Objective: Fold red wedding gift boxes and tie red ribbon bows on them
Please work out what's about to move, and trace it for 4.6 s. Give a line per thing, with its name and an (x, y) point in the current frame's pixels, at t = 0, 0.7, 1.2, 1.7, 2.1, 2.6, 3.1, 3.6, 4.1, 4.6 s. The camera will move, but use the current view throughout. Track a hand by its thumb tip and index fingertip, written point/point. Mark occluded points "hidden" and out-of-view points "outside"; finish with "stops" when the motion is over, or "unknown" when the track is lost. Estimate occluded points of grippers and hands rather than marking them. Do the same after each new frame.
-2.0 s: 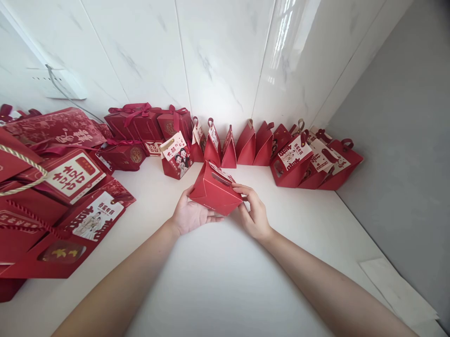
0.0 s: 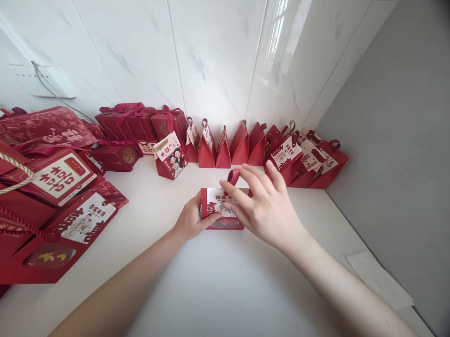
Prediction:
red gift box with white label and oval window: (221, 209) (226, 206) (226, 207) (230, 209) (227, 216) (226, 214) (223, 207) stops
left hand: (219, 213)/(216, 199) (218, 212)/(215, 197) (218, 213)/(215, 197) (218, 210)/(220, 197) (210, 207)/(219, 202) (211, 205)/(218, 196) (208, 202)/(211, 195) (213, 206)/(212, 196) stops
right hand: (228, 202)/(223, 184) (263, 188)/(257, 184) (258, 195)/(254, 190) (261, 204)/(261, 196) (257, 215)/(261, 211) (258, 215)/(263, 210) (255, 204)/(256, 201) (253, 185)/(247, 180) (259, 184)/(253, 184) (263, 189)/(261, 195)

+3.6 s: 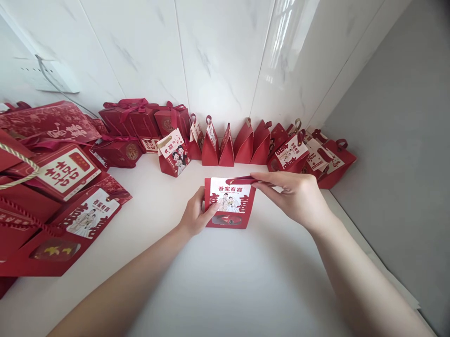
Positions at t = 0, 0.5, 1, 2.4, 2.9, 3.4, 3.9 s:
red gift box with white label and oval window: (229, 202) (229, 202) (231, 205) (229, 206) (231, 206) (233, 216) (236, 224)
left hand: (217, 204)/(216, 193) (218, 203)/(216, 193) (218, 206)/(217, 196) (220, 208)/(220, 197) (221, 209)/(221, 197) (231, 206)/(227, 193) (234, 214)/(232, 217)
right hand: (259, 184)/(252, 178) (265, 182)/(259, 182) (269, 188)/(266, 194) (245, 198)/(235, 190) (248, 200)/(239, 192) (239, 207)/(237, 180) (245, 215)/(243, 217)

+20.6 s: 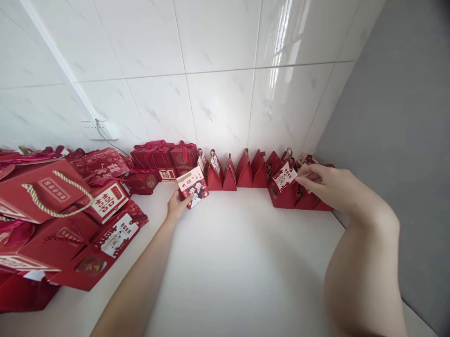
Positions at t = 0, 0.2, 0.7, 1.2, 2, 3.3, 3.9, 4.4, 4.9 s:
red gift box with cartoon bride and groom: (193, 188) (213, 210) (234, 229) (221, 207) (219, 207) (224, 213) (225, 210) (218, 206) (220, 211)
left hand: (195, 196)/(188, 192) (211, 215)/(208, 207) (230, 235)/(228, 224) (210, 209)/(214, 209) (208, 207)/(215, 206) (204, 213)/(214, 208) (212, 210)/(212, 212) (210, 213)/(216, 200) (213, 215)/(219, 202)
right hand: (300, 179)/(302, 181) (271, 186)/(271, 186) (229, 205)/(220, 199) (235, 191)/(237, 179) (232, 214)/(225, 215) (229, 223)/(227, 225) (232, 215)/(228, 220) (235, 222)/(226, 215) (227, 230)/(227, 205)

